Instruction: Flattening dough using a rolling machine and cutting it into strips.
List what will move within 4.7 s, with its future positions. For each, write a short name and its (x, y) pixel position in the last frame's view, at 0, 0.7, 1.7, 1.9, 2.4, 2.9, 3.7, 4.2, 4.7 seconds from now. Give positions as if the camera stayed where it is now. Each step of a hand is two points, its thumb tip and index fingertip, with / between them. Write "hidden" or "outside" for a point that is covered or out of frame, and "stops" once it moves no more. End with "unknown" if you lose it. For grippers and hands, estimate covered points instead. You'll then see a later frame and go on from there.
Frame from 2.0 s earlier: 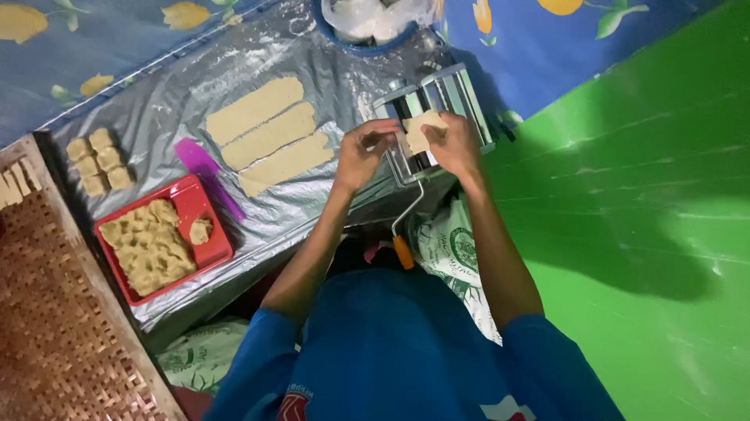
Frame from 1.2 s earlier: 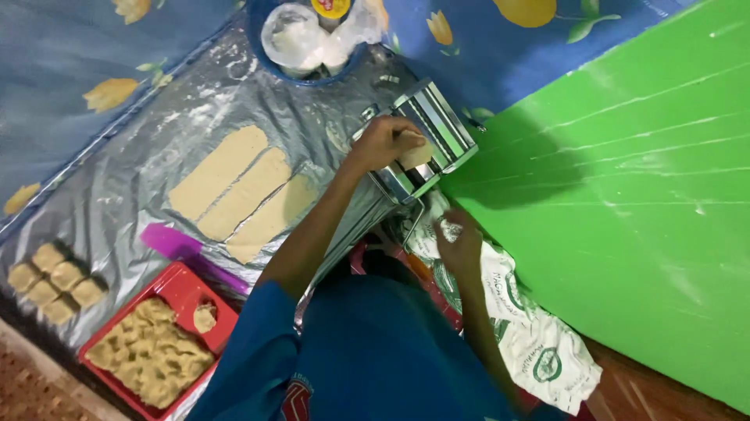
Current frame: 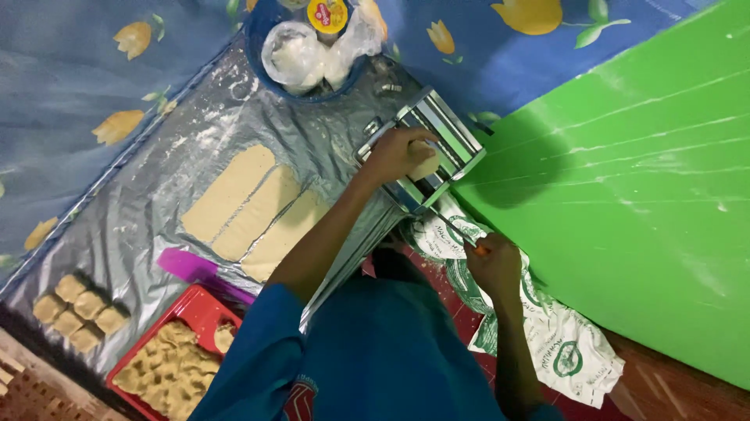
flattened dough piece: (424, 164) (445, 156) (439, 144) (434, 148) (431, 155) (417, 172) (414, 167) (414, 182) (409, 183)
metal crank with orange grip: (471, 242) (510, 204) (478, 232) (491, 228) (522, 191) (473, 211) (498, 214) (536, 183) (462, 221)
left hand: (432, 153)/(439, 138) (399, 159)/(412, 153) (411, 165)/(414, 159) (411, 166)/(406, 162) (397, 173)/(394, 173) (396, 175)/(397, 175) (391, 177)/(392, 178) (393, 192)/(392, 192) (392, 192)/(385, 194)
right hand: (465, 247)/(478, 255) (498, 210)/(509, 226) (460, 263)/(474, 267) (463, 257)/(488, 261) (501, 205)/(522, 213) (470, 225)/(475, 232) (470, 248)/(499, 245) (512, 200)/(532, 207) (438, 242)/(458, 242)

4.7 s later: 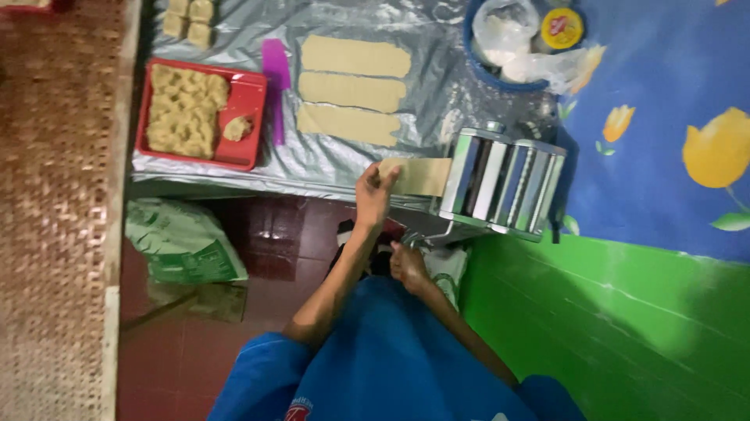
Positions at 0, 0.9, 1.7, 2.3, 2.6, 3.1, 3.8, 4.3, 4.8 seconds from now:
flattened dough piece: (415, 175) (359, 169) (364, 173) (366, 172) (366, 173) (366, 169) (361, 171) (349, 155) (349, 155)
metal crank with orange grip: (412, 241) (428, 249) (430, 255) stops
left hand: (397, 167)/(393, 163) (382, 167)/(376, 159) (345, 161)/(338, 152) (336, 159)/(333, 155) (335, 162)/(330, 156) (335, 166)/(327, 155) (325, 166)/(322, 159) (323, 174)/(328, 168) (307, 202)/(313, 198)
right hand: (390, 240)/(401, 256) (421, 258)/(429, 257) (412, 163)/(410, 164) (413, 171)/(418, 172) (415, 171)/(420, 170) (416, 166)/(420, 164) (421, 172)/(422, 170) (408, 158)/(405, 153) (311, 114)/(317, 102)

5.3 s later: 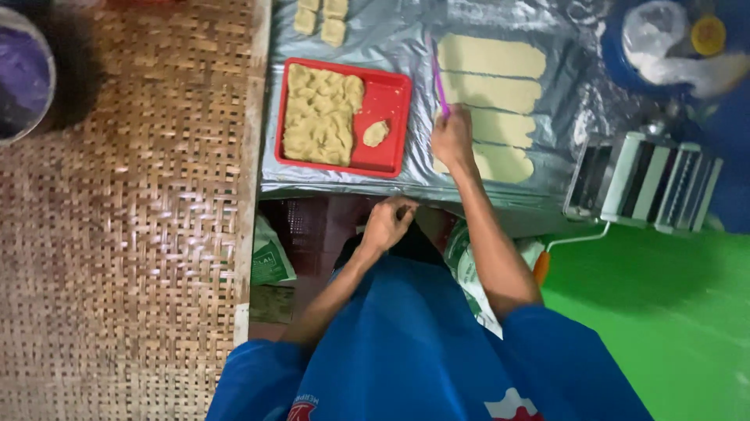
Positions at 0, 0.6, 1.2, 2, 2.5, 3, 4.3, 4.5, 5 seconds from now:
purple plastic knife: (439, 84) (438, 161) (439, 181) (436, 172) (454, 193) (461, 197) (452, 180) (447, 173) (445, 172)
left hand: (413, 208)/(418, 205) (427, 178)/(429, 163) (429, 178)/(430, 160) (427, 177)/(426, 164) (425, 176)/(424, 163) (368, 158)/(365, 155) (362, 142)/(360, 142) (384, 139)/(367, 130) (371, 134)/(371, 133)
right hand: (443, 115)/(444, 117) (434, 203)/(437, 199) (436, 223)/(438, 222) (435, 215)/(435, 212) (455, 232)/(445, 234) (457, 231)/(447, 233) (449, 211)/(450, 207) (446, 205)/(447, 206) (443, 207)/(443, 209)

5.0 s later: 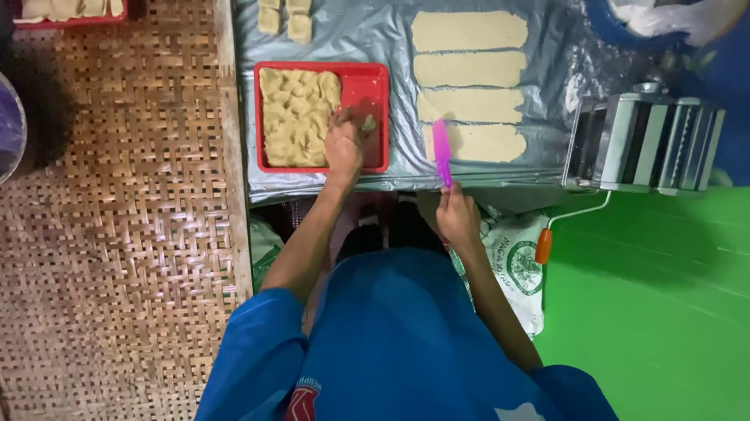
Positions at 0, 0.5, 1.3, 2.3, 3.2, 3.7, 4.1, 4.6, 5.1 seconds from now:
purple plastic knife: (442, 153) (440, 152) (438, 147) (440, 146) (451, 152) (451, 153) (452, 154) (451, 172) (451, 155)
left hand: (360, 123)/(360, 122) (375, 135)/(370, 127) (427, 158)/(432, 140) (428, 159)/(432, 139) (442, 167)/(445, 145) stops
right hand: (444, 190)/(445, 191) (440, 190)/(443, 194) (438, 187)/(442, 193) (436, 187)/(439, 193) (453, 187)/(452, 192) (450, 190)/(451, 194) (449, 190)/(451, 193) (448, 208)/(448, 211) (447, 192)/(447, 196)

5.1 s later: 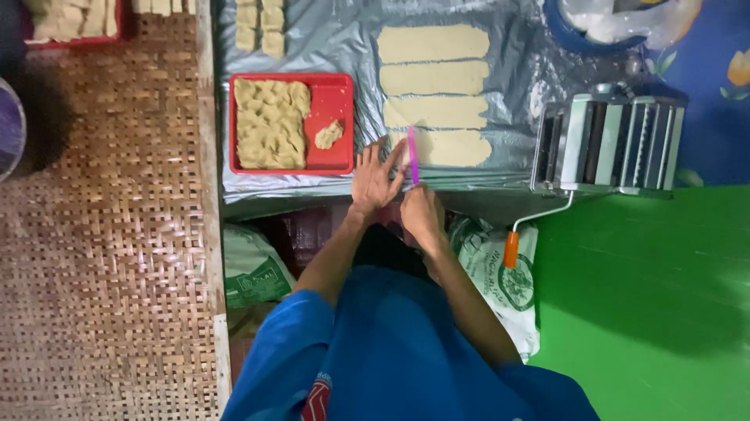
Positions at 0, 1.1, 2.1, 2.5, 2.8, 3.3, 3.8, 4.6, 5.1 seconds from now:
purple plastic knife: (414, 157) (419, 151) (418, 162) (422, 183) (419, 158) (428, 154) stops
left hand: (404, 167)/(405, 141) (413, 169)/(412, 141) (414, 172)/(411, 144) (415, 173)/(413, 144) (414, 173)/(412, 145) (419, 181)/(419, 148) (419, 181)/(418, 149) stops
right hand: (410, 192)/(413, 197) (421, 183)/(424, 187) (416, 195)/(416, 206) (421, 214)/(422, 224) (412, 193)/(415, 202) (429, 183)/(430, 191) (431, 184)/(433, 190) (427, 182)/(430, 190) (424, 183)/(426, 191)

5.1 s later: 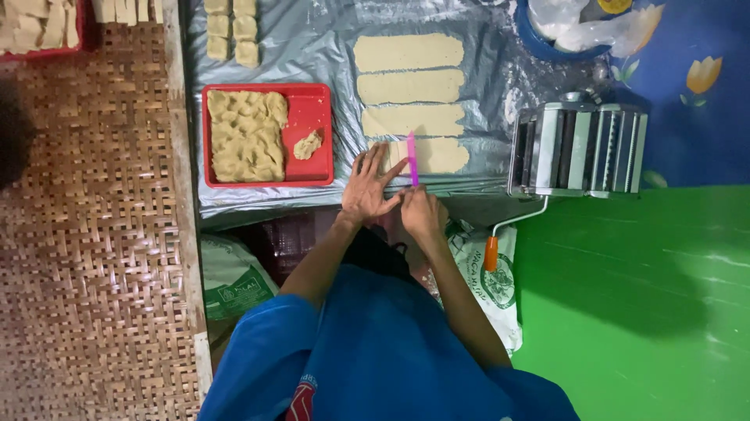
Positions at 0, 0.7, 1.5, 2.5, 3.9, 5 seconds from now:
purple plastic knife: (412, 160) (415, 175) (425, 163) (421, 160) (422, 174) (427, 160)
left hand: (408, 195)/(408, 161) (408, 193)/(408, 160) (411, 183)/(406, 154) (416, 186)/(412, 154) (415, 185)/(416, 155) (424, 188)/(424, 154)
right hand: (412, 191)/(414, 199) (413, 209)/(419, 210) (427, 193)/(429, 200) (424, 189)/(424, 197) (421, 206)/(421, 213) (430, 188)/(430, 195)

